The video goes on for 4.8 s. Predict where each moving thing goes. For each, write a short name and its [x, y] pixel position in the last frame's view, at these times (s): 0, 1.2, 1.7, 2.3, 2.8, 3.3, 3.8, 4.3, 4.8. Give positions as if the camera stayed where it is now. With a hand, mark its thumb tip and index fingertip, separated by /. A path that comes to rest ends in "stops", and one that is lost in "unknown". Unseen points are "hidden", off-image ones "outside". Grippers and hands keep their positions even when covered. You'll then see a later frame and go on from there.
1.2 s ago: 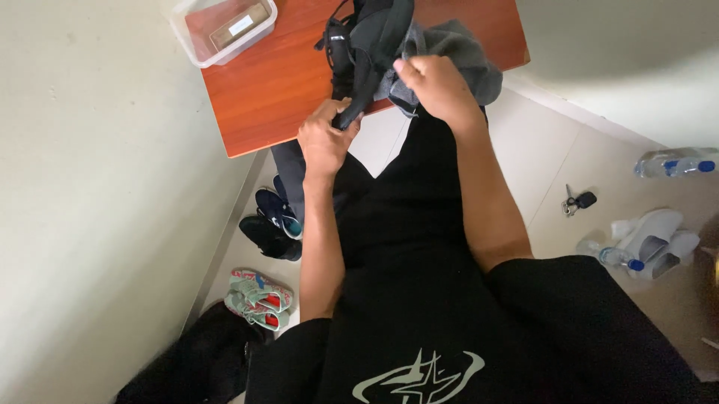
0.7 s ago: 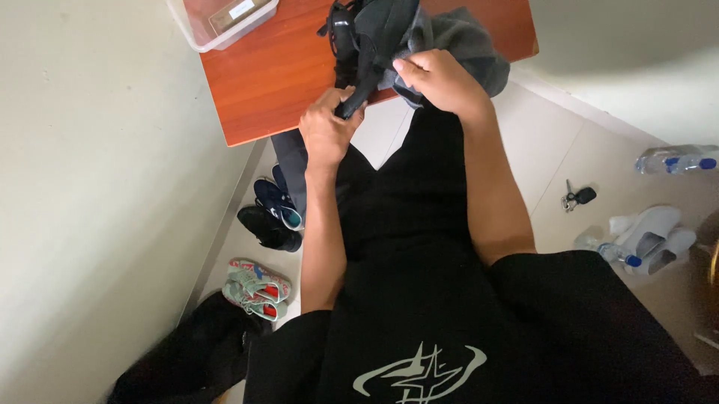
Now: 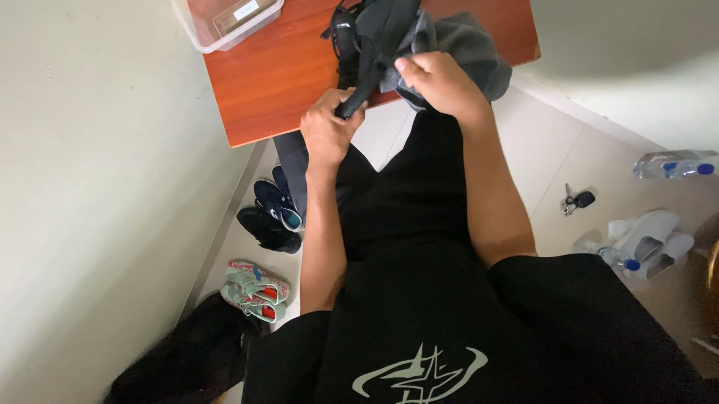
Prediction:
small dark cleaning brush: [392, 62] [399, 53] [395, 63] [402, 48] [402, 42] [392, 64] [389, 76] [390, 75] [399, 55]
right hand: [400, 63]/[417, 90] [410, 52]/[433, 80] [404, 62]/[433, 86] [410, 48]/[435, 75] [414, 38]/[431, 67] [401, 66]/[425, 86] [397, 80]/[414, 99] [399, 76]/[416, 100] [409, 53]/[431, 80]

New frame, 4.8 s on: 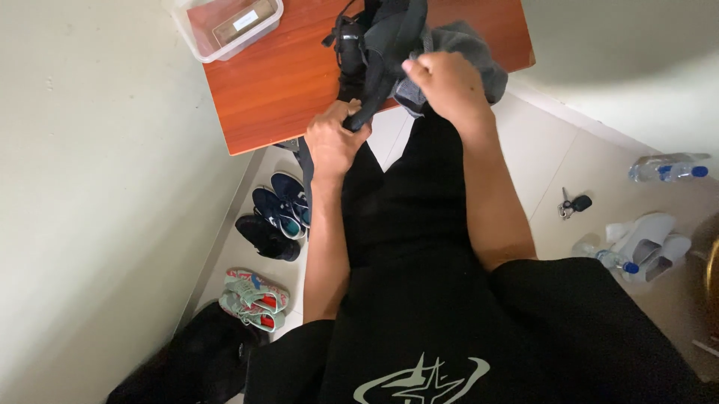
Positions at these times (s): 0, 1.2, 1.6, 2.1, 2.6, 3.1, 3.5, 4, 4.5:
small dark cleaning brush: [400, 64] [395, 68] [405, 56] [395, 74] [390, 87] [389, 92] [393, 86] [385, 91] [399, 63]
right hand: [410, 62]/[431, 88] [405, 68]/[423, 87] [414, 59]/[434, 81] [403, 75]/[418, 96] [400, 90]/[419, 107] [399, 97]/[414, 110] [402, 85]/[424, 106] [395, 91]/[417, 104] [411, 62]/[427, 77]

